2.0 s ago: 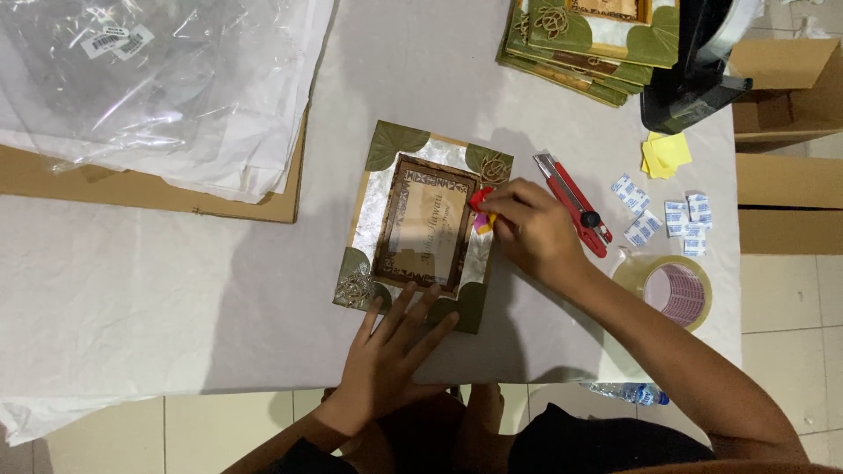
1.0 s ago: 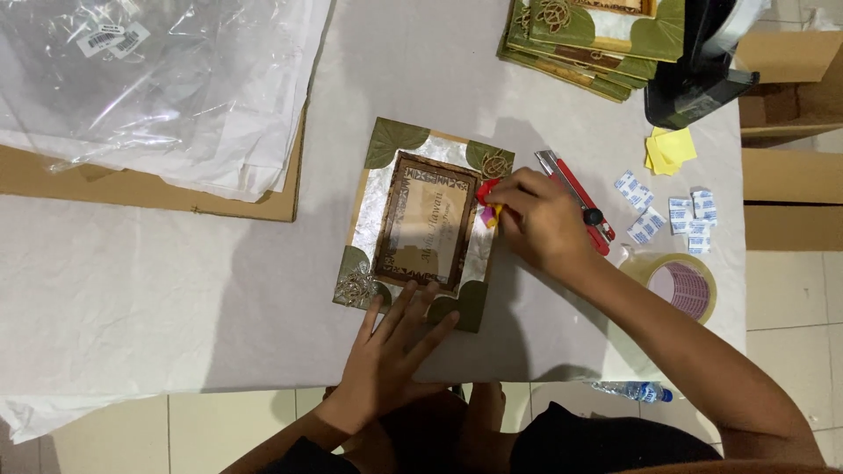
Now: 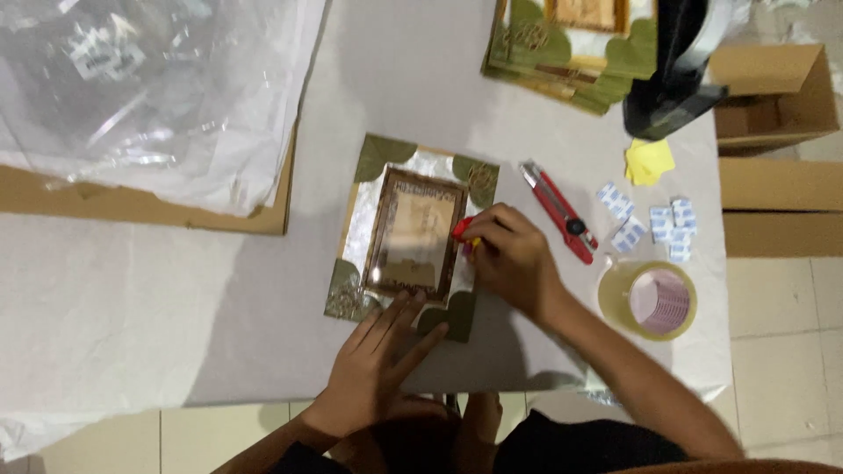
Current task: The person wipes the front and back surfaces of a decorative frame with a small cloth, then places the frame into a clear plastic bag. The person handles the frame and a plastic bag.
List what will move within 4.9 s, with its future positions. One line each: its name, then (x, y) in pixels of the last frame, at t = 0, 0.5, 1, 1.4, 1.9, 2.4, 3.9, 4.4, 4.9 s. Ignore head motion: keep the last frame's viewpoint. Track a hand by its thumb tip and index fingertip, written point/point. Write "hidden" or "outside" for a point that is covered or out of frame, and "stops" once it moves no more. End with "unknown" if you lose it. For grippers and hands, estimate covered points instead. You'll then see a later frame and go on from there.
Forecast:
green and white decorative picture frame with tan back: (414, 237) (415, 240) (414, 239) (414, 234) (396, 210) (424, 219) (407, 265) stops
small red multicolored cloth: (466, 234) (468, 235) (466, 237) (467, 232) (471, 238) (517, 230) (457, 186) (448, 186) (454, 170)
left hand: (451, 411)/(446, 326) (362, 266)/(337, 225) (370, 283)/(342, 243) (371, 286)/(337, 243) (352, 275)/(317, 231) (474, 300)/(509, 293) unknown
right hand: (483, 240)/(462, 238) (474, 239)/(463, 239) (472, 248)/(463, 232) (472, 248)/(461, 232) (481, 248)/(465, 237) (516, 241)/(514, 223) (431, 219)/(445, 177) (405, 233)/(411, 183) (411, 210)/(421, 163)

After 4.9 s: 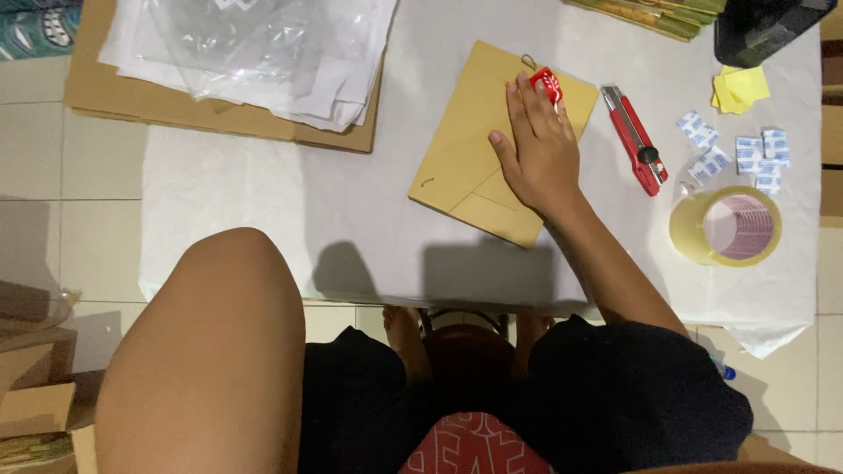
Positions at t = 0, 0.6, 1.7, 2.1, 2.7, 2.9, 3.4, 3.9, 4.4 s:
small red multicolored cloth: (543, 91) (532, 88) (494, 89) (491, 90) (499, 92) (498, 97) (513, 48) (523, 38) (482, 78)
right hand: (496, 132)/(509, 86) (489, 139)/(501, 90) (458, 144)/(464, 98) (457, 147)/(462, 98) (461, 148)/(463, 100) (461, 152)/(463, 104) (468, 105)/(478, 55) (475, 89)/(487, 40) (447, 125)/(449, 83)

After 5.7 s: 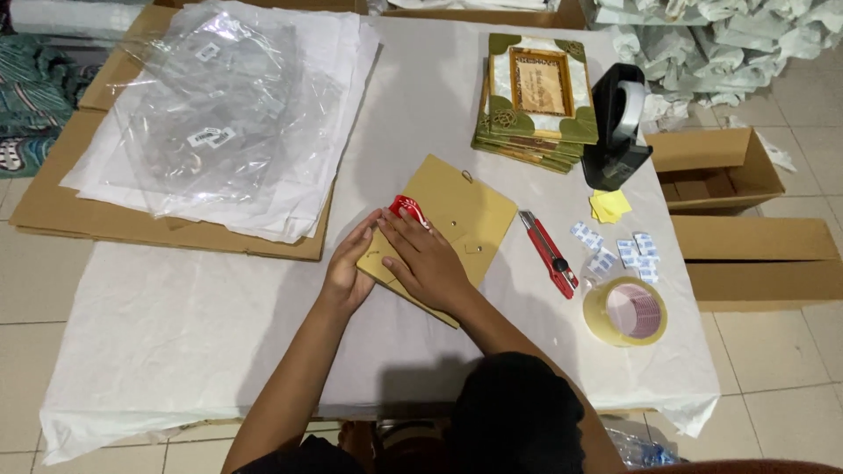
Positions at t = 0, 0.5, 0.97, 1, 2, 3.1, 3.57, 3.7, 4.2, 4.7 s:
green and white decorative picture frame with tan back: (439, 238) (439, 240) (439, 238) (440, 237) (431, 216) (411, 144) (421, 119) (432, 69) (435, 104) (445, 91)
small red multicolored cloth: (407, 212) (405, 213) (406, 215) (405, 214) (390, 204) (421, 125) (390, 95) (409, 25) (413, 68) (416, 43)
left hand: (370, 229)/(377, 211) (369, 230)/(377, 210) (370, 228)/(379, 210) (369, 228)/(379, 209) (362, 222)/(373, 209) (332, 173)/(343, 160) (329, 156)/(344, 141) (340, 93)/(356, 87) (351, 137)/(362, 130) (350, 126)/(362, 119)
right hand: (385, 260)/(378, 223) (385, 261)/(376, 224) (386, 261)/(378, 225) (386, 261)/(378, 224) (384, 253)/(363, 220) (382, 191)/(387, 133) (347, 167)/(348, 103) (351, 78)/(366, 23) (360, 123)/(372, 67) (364, 108)/(370, 44)

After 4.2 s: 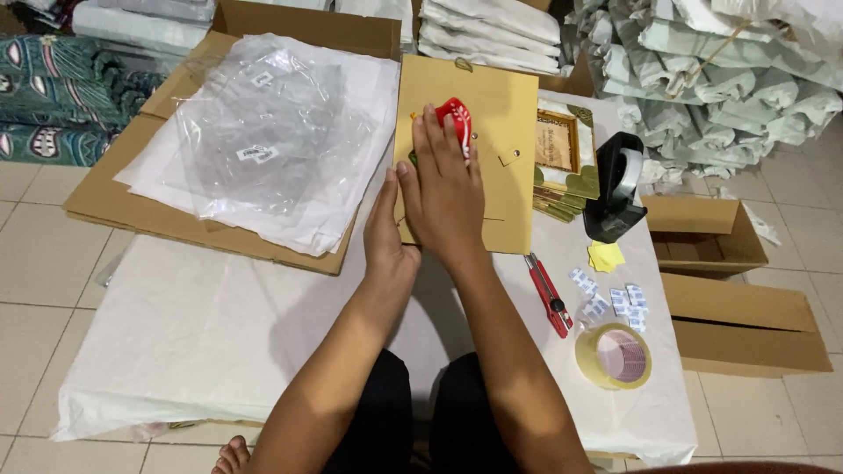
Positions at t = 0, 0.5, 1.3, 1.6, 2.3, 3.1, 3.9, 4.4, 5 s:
green and white decorative picture frame with tan back: (465, 155) (477, 148) (452, 159) (445, 157) (429, 204) (433, 196) (432, 199) (435, 205) (434, 212)
small red multicolored cloth: (452, 125) (459, 109) (461, 117) (476, 126) (421, 193) (429, 243) (442, 240) (457, 241) (453, 246)
left hand: (390, 174)/(397, 168) (394, 167)/(402, 161) (374, 176)/(384, 168) (373, 165)/(371, 157) (367, 227)/(376, 218) (373, 224)/(376, 215) (376, 223)/(377, 213) (380, 228)/(380, 215) (380, 237)/(377, 221)
right hand: (401, 164)/(417, 120) (409, 155)/(421, 104) (413, 157)/(423, 110) (431, 154)/(448, 109) (409, 243)/(395, 201) (405, 278)/(405, 244) (406, 269)/(416, 235) (428, 259)/(445, 229) (427, 261)/(444, 230)

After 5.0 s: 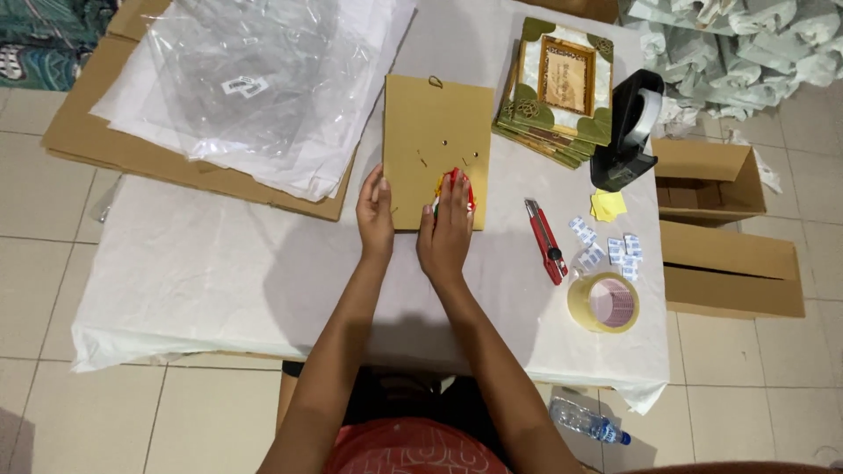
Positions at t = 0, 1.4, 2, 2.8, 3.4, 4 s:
green and white decorative picture frame with tan back: (437, 155) (442, 164) (445, 164) (443, 105) (446, 80) (444, 94)
small red multicolored cloth: (456, 192) (457, 195) (418, 175) (418, 130) (417, 107) (440, 129)
left hand: (382, 180)/(378, 164) (403, 190)/(387, 175) (399, 194)/(387, 174) (395, 124)/(384, 108) (435, 109)/(393, 69) (440, 131)/(448, 118)
right hand: (429, 207)/(448, 175) (436, 215)/(443, 185) (406, 195)/(402, 163) (477, 138)/(497, 120) (473, 112)/(478, 99) (476, 114)/(479, 107)

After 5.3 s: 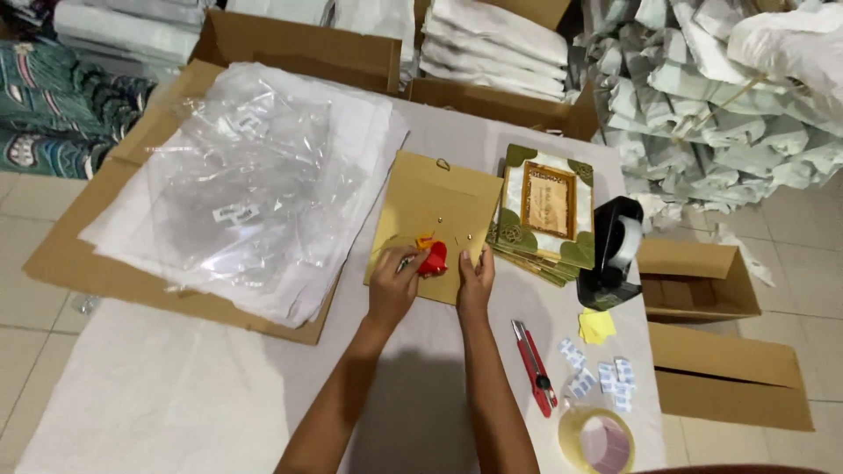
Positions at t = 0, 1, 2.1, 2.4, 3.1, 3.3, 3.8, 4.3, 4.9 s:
green and white decorative picture frame with tan back: (433, 226) (440, 248) (438, 253) stops
small red multicolored cloth: (429, 257) (412, 280) (391, 297) (393, 297) (415, 193) (416, 239) (405, 317) (429, 257) (444, 255)
left hand: (411, 262)/(429, 251) (392, 280)/(411, 274) (371, 302)/(391, 293) (373, 299)/(393, 290) (392, 203)/(412, 187) (394, 242)/(417, 231) (392, 315)/(407, 310) (411, 262)/(429, 248) (433, 277)/(443, 249)
right hand: (467, 247)/(472, 234) (479, 274)/(480, 259) (472, 281)/(477, 268) stops

